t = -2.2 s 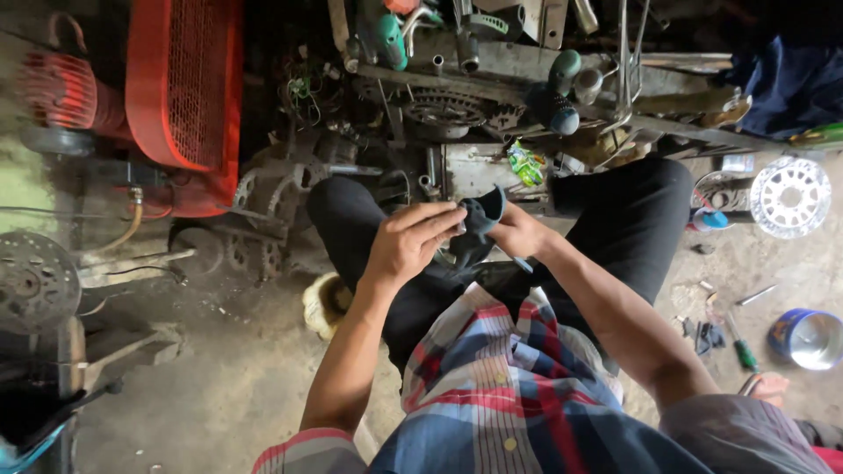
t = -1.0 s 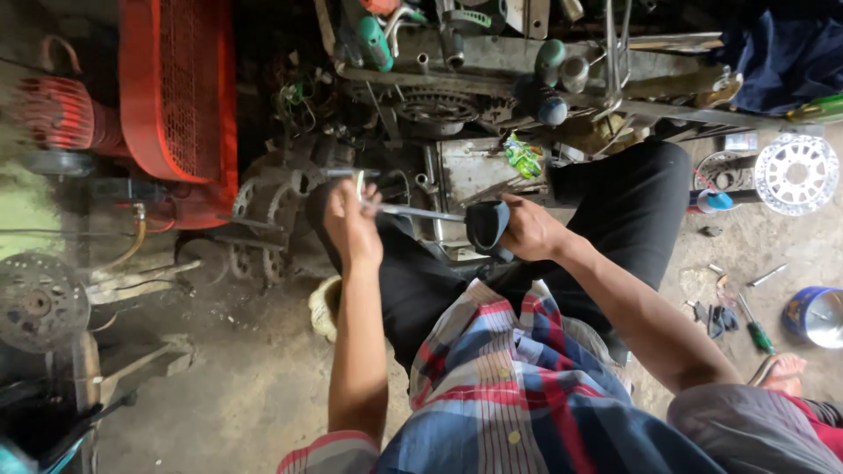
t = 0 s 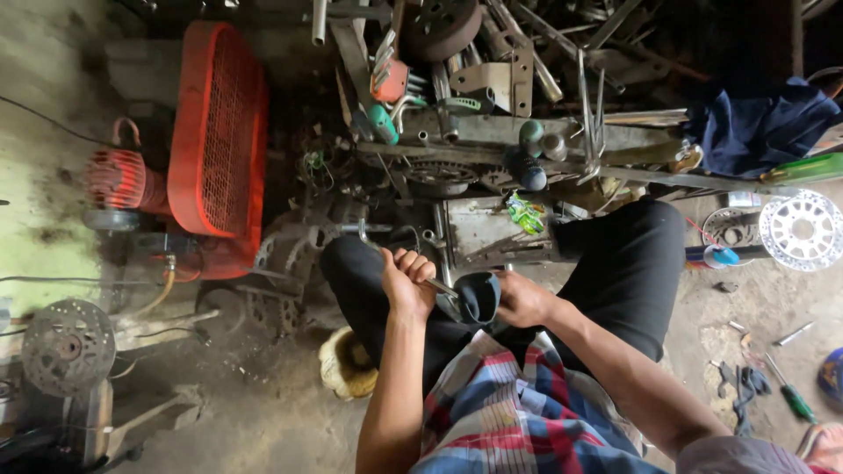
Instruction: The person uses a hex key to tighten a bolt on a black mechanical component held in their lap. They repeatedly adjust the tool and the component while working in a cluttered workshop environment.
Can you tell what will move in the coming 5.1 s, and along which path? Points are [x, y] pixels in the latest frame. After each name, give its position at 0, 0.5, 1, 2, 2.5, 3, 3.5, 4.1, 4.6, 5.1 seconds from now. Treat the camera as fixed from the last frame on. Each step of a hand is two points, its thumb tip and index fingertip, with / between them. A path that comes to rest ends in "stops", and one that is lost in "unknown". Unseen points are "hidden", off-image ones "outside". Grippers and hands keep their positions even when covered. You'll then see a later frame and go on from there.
L-shaped metal hex key: [410, 269] [440, 251] [453, 263] [446, 255] [443, 261] [418, 272] [460, 256] [444, 256] [470, 279] [479, 296]
dark gray abrasive cloth: [476, 298] [487, 241] [489, 252] [474, 254] [477, 245] [466, 274] [493, 222] [488, 242] [471, 246] [477, 274]
left hand: [379, 246]/[397, 266] [434, 259]/[441, 286] [460, 261]/[456, 263] [445, 256]/[435, 272] [448, 262]/[435, 277] [451, 263]/[432, 267] [468, 287]/[444, 281] [441, 281]/[449, 297] [465, 292]/[472, 302] [467, 309]/[472, 345]
right hand: [489, 308]/[481, 303] [496, 235]/[478, 230] [497, 244]/[481, 239] [482, 251]/[476, 249] [476, 249]/[468, 248] [461, 253]/[468, 279] [487, 227]/[495, 241] [519, 224]/[494, 222] [476, 243]/[475, 247] [494, 246]/[474, 257]

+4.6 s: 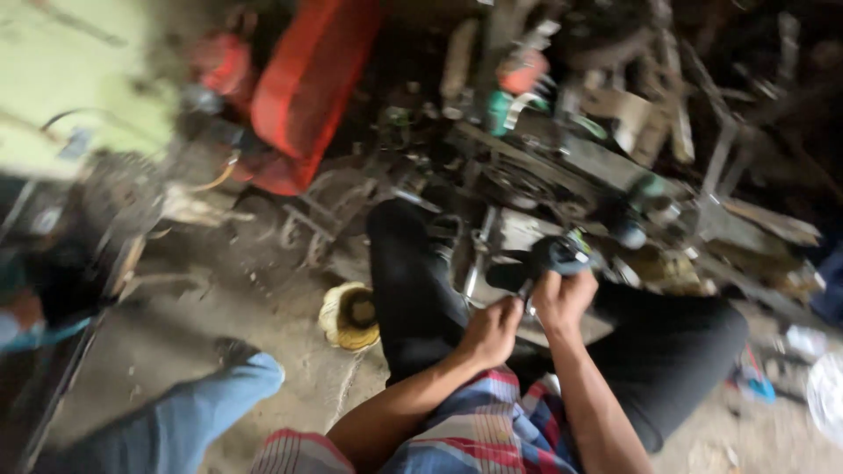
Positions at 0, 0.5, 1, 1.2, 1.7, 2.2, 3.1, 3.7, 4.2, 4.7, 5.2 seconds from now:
L-shaped metal hex key: [527, 290] [532, 310] [522, 303] [532, 307] [533, 299] [512, 286] [449, 261] [405, 249] [411, 257] [520, 291] [516, 266]
dark gray abrasive cloth: [543, 261] [537, 288] [527, 282] [532, 284] [535, 272] [522, 259] [509, 264] [510, 239] [502, 226] stops
left hand: [518, 300]/[517, 312] [515, 316]/[504, 351] [514, 310]/[508, 349] [520, 314]/[518, 350] [531, 316]/[531, 330] [513, 309]/[503, 311] [400, 216]/[403, 227] [339, 232]/[348, 243] [354, 242]/[362, 246] [536, 295]/[531, 295] [581, 228]/[574, 211]
right hand: [550, 259]/[546, 263] [567, 270]/[540, 271] [524, 287]/[526, 270] [539, 277]/[534, 265] [548, 272]/[540, 275] [525, 271]/[515, 274] [511, 285]/[517, 277] [527, 230]/[508, 240] [526, 212]/[523, 211] [524, 274]/[498, 278] [509, 270]/[504, 285]

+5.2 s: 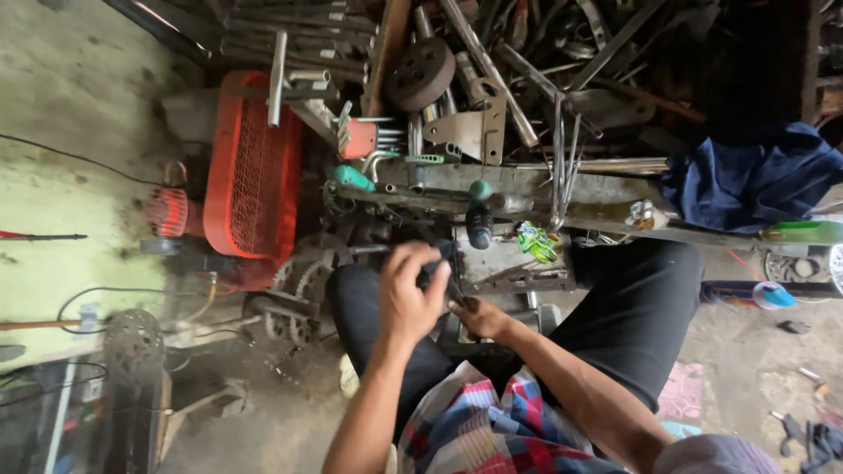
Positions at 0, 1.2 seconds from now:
L-shaped metal hex key: [458, 295] [476, 297]
curved slotted metal bracket: [424, 159] [377, 231]
left hand: [446, 268]/[435, 256] [384, 245]/[358, 232]
right hand: [450, 303]/[457, 316] [467, 313]/[464, 301]

